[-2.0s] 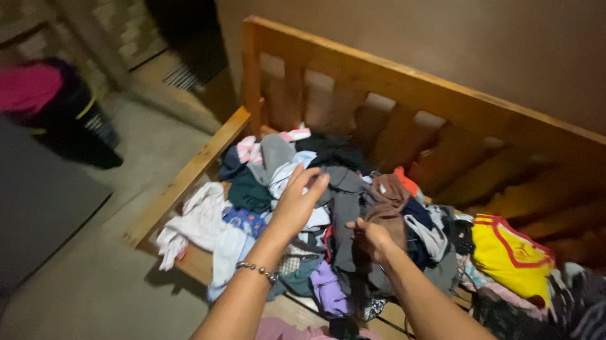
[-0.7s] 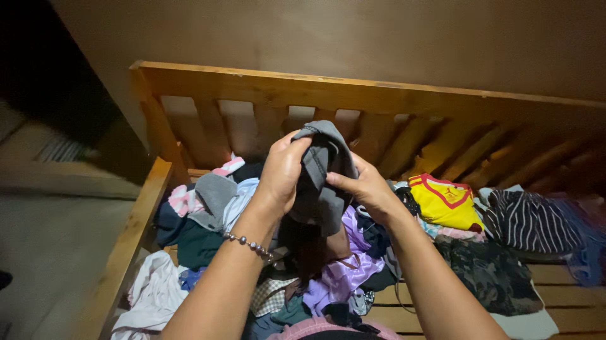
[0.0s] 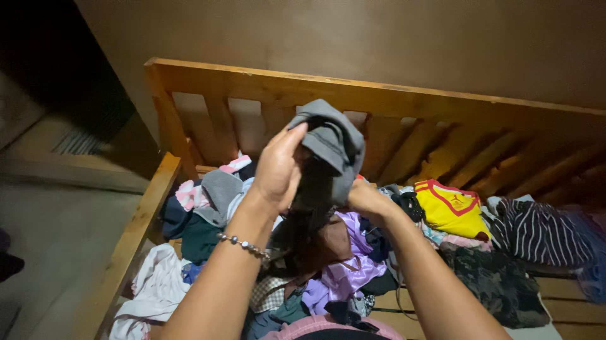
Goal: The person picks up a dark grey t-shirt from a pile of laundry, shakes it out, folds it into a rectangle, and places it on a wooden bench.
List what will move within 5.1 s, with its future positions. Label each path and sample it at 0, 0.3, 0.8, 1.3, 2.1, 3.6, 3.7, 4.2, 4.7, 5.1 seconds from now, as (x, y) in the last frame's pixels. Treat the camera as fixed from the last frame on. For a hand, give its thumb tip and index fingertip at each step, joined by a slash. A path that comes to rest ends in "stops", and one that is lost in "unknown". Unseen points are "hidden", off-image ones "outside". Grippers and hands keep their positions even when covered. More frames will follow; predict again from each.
dark grey t-shirt: (325, 165) (317, 154) (356, 164) (332, 182) (364, 168) (350, 167) (350, 163) (350, 165) (332, 182) (337, 180)
left hand: (302, 125)/(320, 117) (302, 127)/(313, 114) (322, 204)/(315, 191) (308, 143)/(319, 141) (355, 170)/(343, 153) (275, 124)/(277, 123) (268, 122)/(269, 120) (274, 116)/(277, 119) (335, 160)/(346, 162) (319, 120)/(340, 125)
right hand: (328, 195)/(322, 191) (387, 126)/(360, 123) (430, 87)/(394, 83) (343, 154)/(344, 135) (394, 126)/(364, 124) (421, 130)/(401, 126) (430, 126)/(410, 123) (425, 124)/(406, 121) (352, 144)/(343, 135) (326, 213)/(322, 199)

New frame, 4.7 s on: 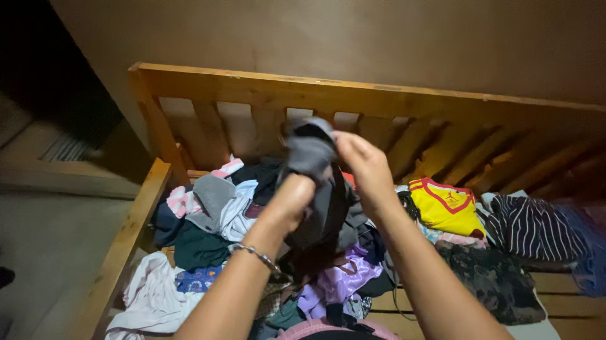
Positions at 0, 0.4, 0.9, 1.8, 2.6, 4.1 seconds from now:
dark grey t-shirt: (320, 184) (324, 180) (335, 130) (324, 167) (321, 178) (329, 195)
left hand: (326, 159)/(337, 160) (308, 119)/(329, 124) (314, 174)/(305, 127) (313, 123)/(323, 118) (319, 150)/(322, 136) (341, 173)/(290, 132)
right hand: (342, 143)/(333, 133) (318, 212)/(315, 197) (395, 107)/(355, 101) (347, 131)/(332, 115) (344, 132)/(339, 144) (343, 151)/(327, 149)

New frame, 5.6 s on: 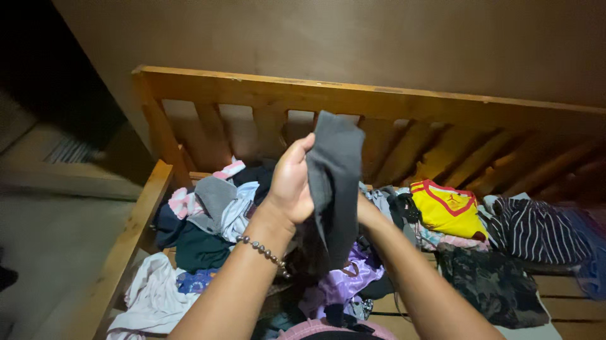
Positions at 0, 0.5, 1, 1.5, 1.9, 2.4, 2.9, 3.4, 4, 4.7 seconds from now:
dark grey t-shirt: (335, 184) (318, 171) (341, 159) (313, 177) (313, 164) (336, 173) (319, 172) (350, 152) (342, 190) (337, 172)
left hand: (311, 135)/(342, 138) (271, 111)/(307, 107) (330, 164)/(320, 144) (230, 126)/(249, 121) (288, 124)/(311, 130) (304, 130)/(329, 137) (257, 121)/(294, 122) (335, 183)/(336, 170) (294, 131)/(328, 134) (244, 115)/(284, 121)
right hand: (318, 192)/(307, 192) (330, 202)/(326, 201) (341, 142)/(342, 136) (410, 149)/(425, 159) (332, 167)/(328, 161) (311, 201)/(302, 203) (352, 148)/(321, 155) (391, 109)/(353, 103) (335, 157)/(321, 162) (397, 133)/(370, 131)

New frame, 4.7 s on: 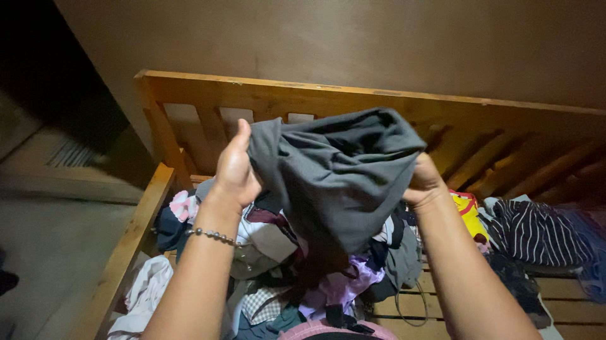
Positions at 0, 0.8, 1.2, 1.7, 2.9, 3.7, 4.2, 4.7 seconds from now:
dark grey t-shirt: (336, 175) (354, 162) (349, 188) (325, 180) (318, 191) (355, 173) (327, 193) (326, 193)
left hand: (243, 120)/(283, 125) (228, 128)/(280, 127) (327, 173)/(334, 168) (266, 126)/(289, 123) (320, 167)/(329, 147) (340, 198)/(349, 173) (315, 144)/(327, 145) (312, 145)/(336, 149)
right hand: (394, 135)/(367, 134) (450, 118)/(423, 105) (371, 145)/(358, 140) (389, 153)/(382, 146) (364, 128)/(354, 133) (375, 102)/(361, 105) (338, 174)/(335, 177) (332, 156)/(318, 163)

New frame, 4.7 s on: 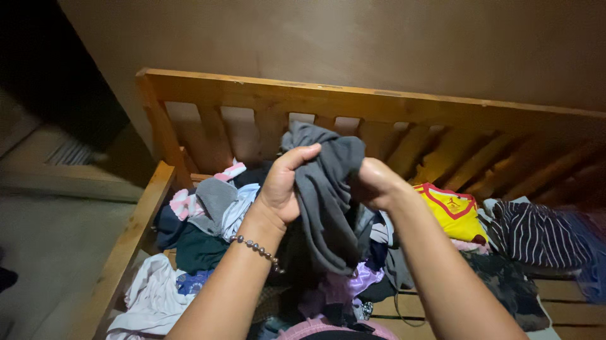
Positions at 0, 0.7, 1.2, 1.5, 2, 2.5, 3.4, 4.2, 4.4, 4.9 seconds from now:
dark grey t-shirt: (327, 194) (320, 169) (318, 176) (324, 174) (323, 206) (311, 203) (309, 211) (304, 186) (315, 173) (321, 161)
left hand: (313, 146)/(337, 150) (297, 108)/(318, 102) (289, 133)/(305, 134) (243, 119)/(283, 128) (281, 146)/(325, 176) (243, 125)/(316, 139) (240, 111)/(318, 123) (193, 111)/(259, 111) (193, 109)/(258, 109) (199, 104)/(258, 103)
right hand: (334, 157)/(319, 164) (329, 210)/(325, 198) (416, 108)/(358, 119) (435, 101)/(376, 101) (419, 123)/(366, 126) (376, 135)/(360, 142) (339, 169)/(315, 176) (390, 150)/(363, 158) (450, 133)/(392, 122) (462, 109)/(409, 89)

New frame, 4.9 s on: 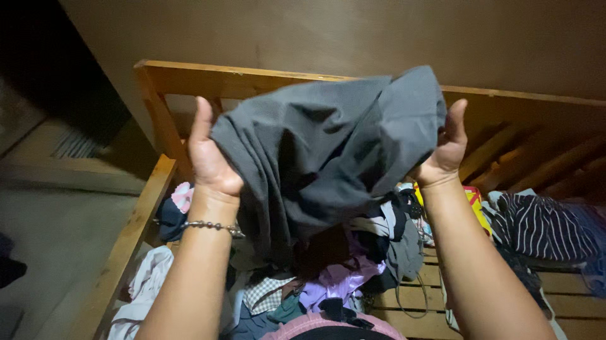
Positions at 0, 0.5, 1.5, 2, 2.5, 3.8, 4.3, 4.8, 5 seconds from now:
dark grey t-shirt: (322, 156) (327, 165) (314, 184) (328, 187) (330, 188) (355, 179) (338, 182) (322, 199) (317, 204)
left hand: (197, 97)/(258, 96) (198, 88)/(287, 96) (279, 102)/(331, 117) (291, 106)/(344, 120) (264, 105)/(313, 121) (331, 166)/(327, 160) (310, 151)/(301, 149) (330, 155)/(328, 161) (322, 139)/(322, 146)
right hand: (466, 102)/(412, 82) (451, 109)/(392, 90) (352, 143)/(345, 140) (330, 199)/(318, 192) (400, 126)/(369, 124) (349, 143)/(341, 140) (393, 122)/(390, 87) (361, 149)/(358, 112) (351, 185)/(344, 162)

